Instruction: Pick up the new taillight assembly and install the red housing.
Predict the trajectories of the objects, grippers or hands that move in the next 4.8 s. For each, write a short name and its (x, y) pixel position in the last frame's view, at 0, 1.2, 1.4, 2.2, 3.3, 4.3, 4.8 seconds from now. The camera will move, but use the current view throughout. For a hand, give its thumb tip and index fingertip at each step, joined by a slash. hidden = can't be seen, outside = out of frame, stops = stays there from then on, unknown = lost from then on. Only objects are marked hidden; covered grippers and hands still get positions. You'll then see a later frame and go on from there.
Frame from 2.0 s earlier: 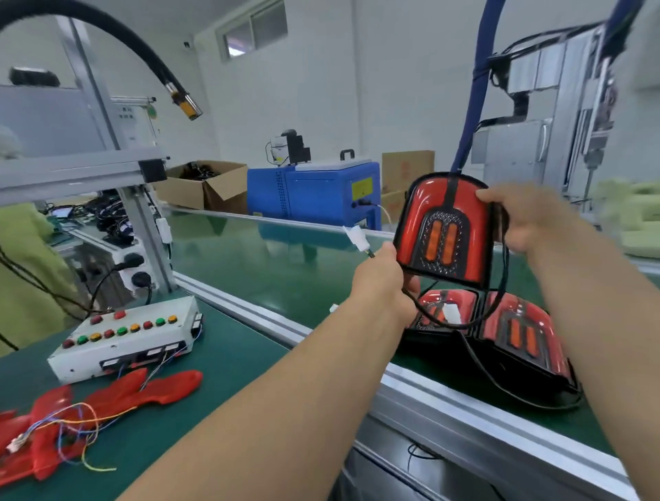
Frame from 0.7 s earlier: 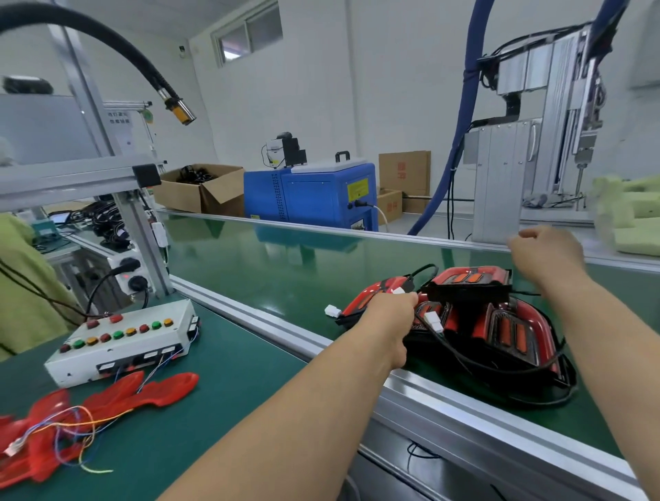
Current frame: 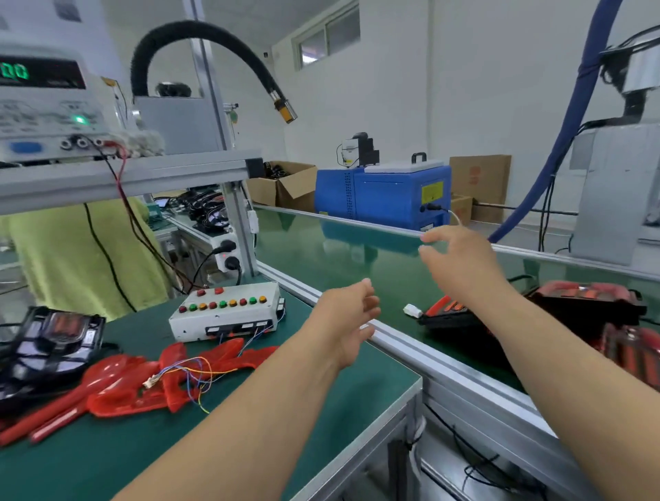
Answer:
black taillight assembly with cable: (62, 339) (62, 339) (62, 339) (56, 341) (79, 368) (93, 471) (105, 495)
left hand: (373, 288)/(380, 296) (48, 366)/(55, 364) (11, 384)/(24, 378) (26, 361)/(11, 380) (34, 411)/(45, 414) outside/(4, 394) outside
right hand: (424, 244)/(419, 236) (91, 347)/(89, 327) (82, 366)/(78, 340) (96, 376)/(94, 353) (86, 345)/(93, 369) (71, 437)/(43, 448) (85, 457)/(72, 468)

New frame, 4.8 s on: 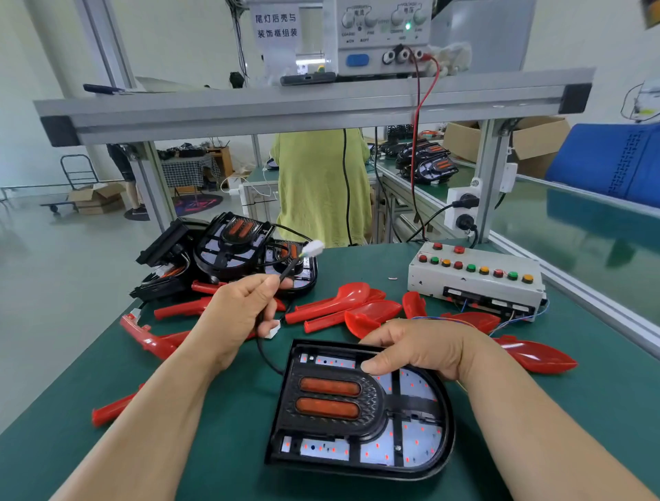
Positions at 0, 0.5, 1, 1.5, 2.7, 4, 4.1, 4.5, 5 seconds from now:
black taillight assembly with cable: (359, 409) (333, 399) (331, 392) (324, 367) (326, 376) (340, 311) (339, 313) (339, 308) (342, 306)
curved red housing piece: (363, 325) (363, 325) (359, 323) (379, 283) (339, 271) (365, 328) (367, 330) (369, 326) (366, 323)
left hand: (275, 274)/(291, 288) (280, 318)/(253, 344) (306, 333)/(265, 358) (302, 321)/(298, 327) (310, 298)/(322, 272) (313, 348)/(332, 322) (315, 349)/(334, 324) (321, 348)/(338, 322) (312, 314)/(309, 288)
right hand: (364, 375)/(347, 375) (365, 314)/(359, 311) (369, 325)/(379, 325) (395, 287)/(391, 265) (353, 324)/(368, 340) (385, 283)/(365, 284) (383, 283)/(362, 285) (383, 279)/(363, 279) (374, 301)/(365, 279)

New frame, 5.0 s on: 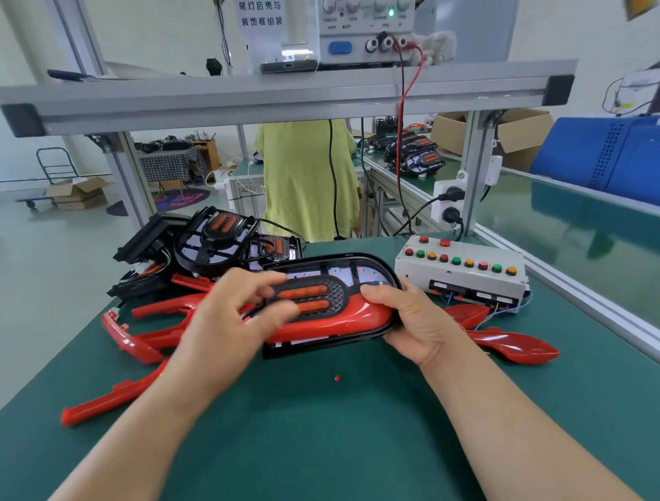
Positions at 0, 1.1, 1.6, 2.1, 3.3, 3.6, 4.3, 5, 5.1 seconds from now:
black taillight assembly with cable: (326, 302) (332, 296) (334, 312) (335, 322) (322, 341) (326, 347) stops
curved red housing piece: (340, 322) (342, 320) (348, 331) (351, 342) (341, 363) (343, 369) (329, 376) (336, 370) (336, 370)
curved red housing piece: (196, 283) (196, 283) (196, 283) (196, 283) (257, 274) (298, 278) (346, 296) (328, 288) (329, 291)
left hand: (294, 311)/(292, 284) (290, 325)/(293, 333) (296, 346)/(294, 349) (229, 297)/(229, 311) (251, 291)/(264, 276) (280, 296)/(301, 267) (329, 308)/(336, 280) (278, 302)/(299, 282) (279, 304)/(302, 285)
right hand: (359, 296)/(350, 274) (360, 292)/(354, 267) (372, 264)/(351, 279) (371, 271)/(350, 286) (358, 278)/(340, 295) (358, 279)/(347, 286) (338, 297)/(328, 289) (367, 275)/(343, 295) (362, 283)/(341, 297)

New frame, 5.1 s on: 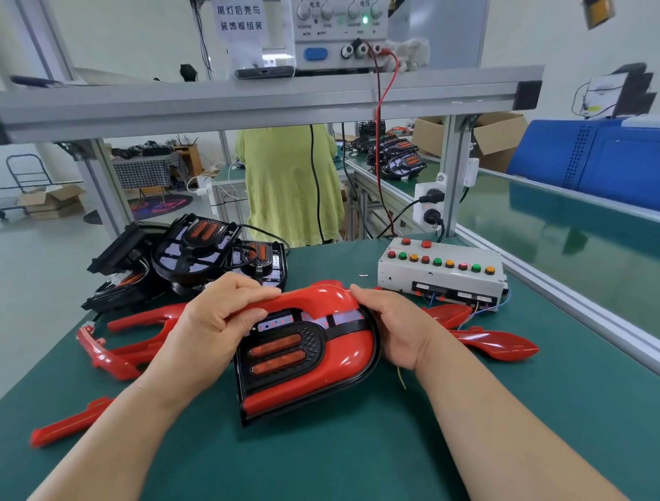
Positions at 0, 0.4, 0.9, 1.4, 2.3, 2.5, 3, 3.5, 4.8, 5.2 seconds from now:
curved red housing piece: (301, 301) (307, 312) (307, 312) (309, 312) (305, 312) (305, 312) (305, 312) (303, 313) (306, 303) (308, 308)
left hand: (261, 312)/(283, 292) (273, 322)/(296, 303) (270, 321)/(293, 304) (275, 323)/(297, 306) (256, 303)/(271, 324) (259, 311)/(274, 322) (267, 317)/(283, 328) (265, 319)/(277, 325) (252, 314)/(269, 285) (256, 319)/(278, 293)
right hand: (344, 287)/(324, 303) (348, 287)/(329, 302) (349, 284)/(328, 295) (350, 285)/(332, 298) (326, 303)/(328, 311) (328, 303)/(327, 311) (330, 307)/(324, 305) (334, 309)/(321, 305) (352, 284)/(326, 298) (352, 283)/(327, 297)

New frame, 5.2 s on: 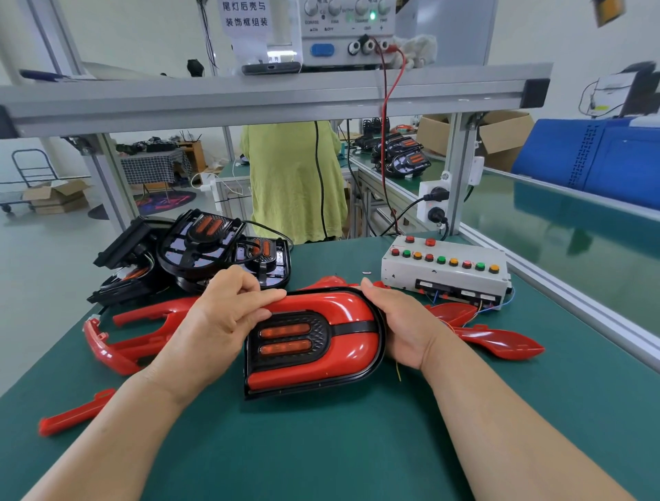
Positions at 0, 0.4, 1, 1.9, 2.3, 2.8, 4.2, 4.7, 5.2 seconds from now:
black taillight assembly with cable: (312, 341) (314, 340) (317, 340) (314, 340) (314, 345) (314, 344) (315, 344) (318, 357) (312, 356)
curved red housing piece: (325, 366) (326, 365) (329, 366) (325, 366) (326, 371) (326, 370) (342, 355) (348, 372) (339, 369)
curved red housing piece: (312, 304) (315, 304) (312, 305) (308, 305) (309, 310) (310, 308) (295, 314) (293, 327) (292, 330)
left hand: (261, 314)/(283, 288) (266, 315)/(285, 289) (262, 299)/(260, 285) (265, 301)/(273, 305) (266, 303)/(279, 318) (265, 303)/(277, 315) (242, 308)/(253, 329) (229, 342)/(238, 340) (241, 330)/(243, 328)
right hand: (356, 280)/(331, 294) (357, 280)/(333, 296) (334, 308)/(328, 298) (332, 310)/(326, 296) (333, 313)/(325, 302) (335, 321)/(326, 300) (361, 276)/(347, 293) (355, 284)/(341, 299) (363, 287)/(348, 298)

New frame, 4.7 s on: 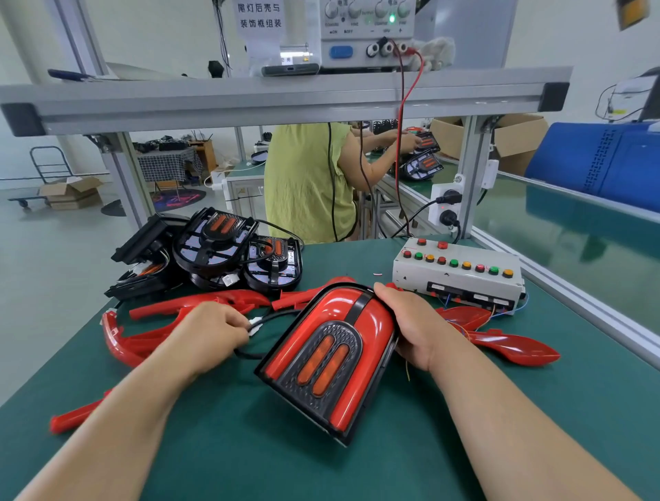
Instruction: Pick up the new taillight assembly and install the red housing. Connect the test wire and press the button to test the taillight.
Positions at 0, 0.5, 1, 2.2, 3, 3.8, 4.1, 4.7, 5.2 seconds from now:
black taillight assembly with cable: (330, 356) (323, 356) (326, 355) (327, 359) (327, 407) stops
curved red housing piece: (361, 372) (351, 368) (350, 434) stops
curved red housing piece: (307, 325) (305, 328) (323, 358) stops
multicolored test wire with white connector: (461, 331) (461, 331) (461, 334) (478, 320) (358, 297) (350, 304) (346, 314) (341, 320) (364, 305)
left hand: (242, 339)/(251, 338) (253, 328)/(256, 326) (254, 320)/(252, 311) (317, 310)/(324, 306) (317, 286)/(325, 302) (324, 306)/(328, 297) (325, 312)/(330, 304) (323, 318)/(332, 297) (291, 286)/(283, 312)
right hand: (368, 285)/(354, 300) (376, 288)/(360, 299) (380, 288)/(367, 295) (395, 280)/(395, 281) (359, 296)/(352, 296) (352, 305)/(346, 300) (351, 315)/(346, 306) (344, 320)/(338, 268) (367, 304)/(363, 297)

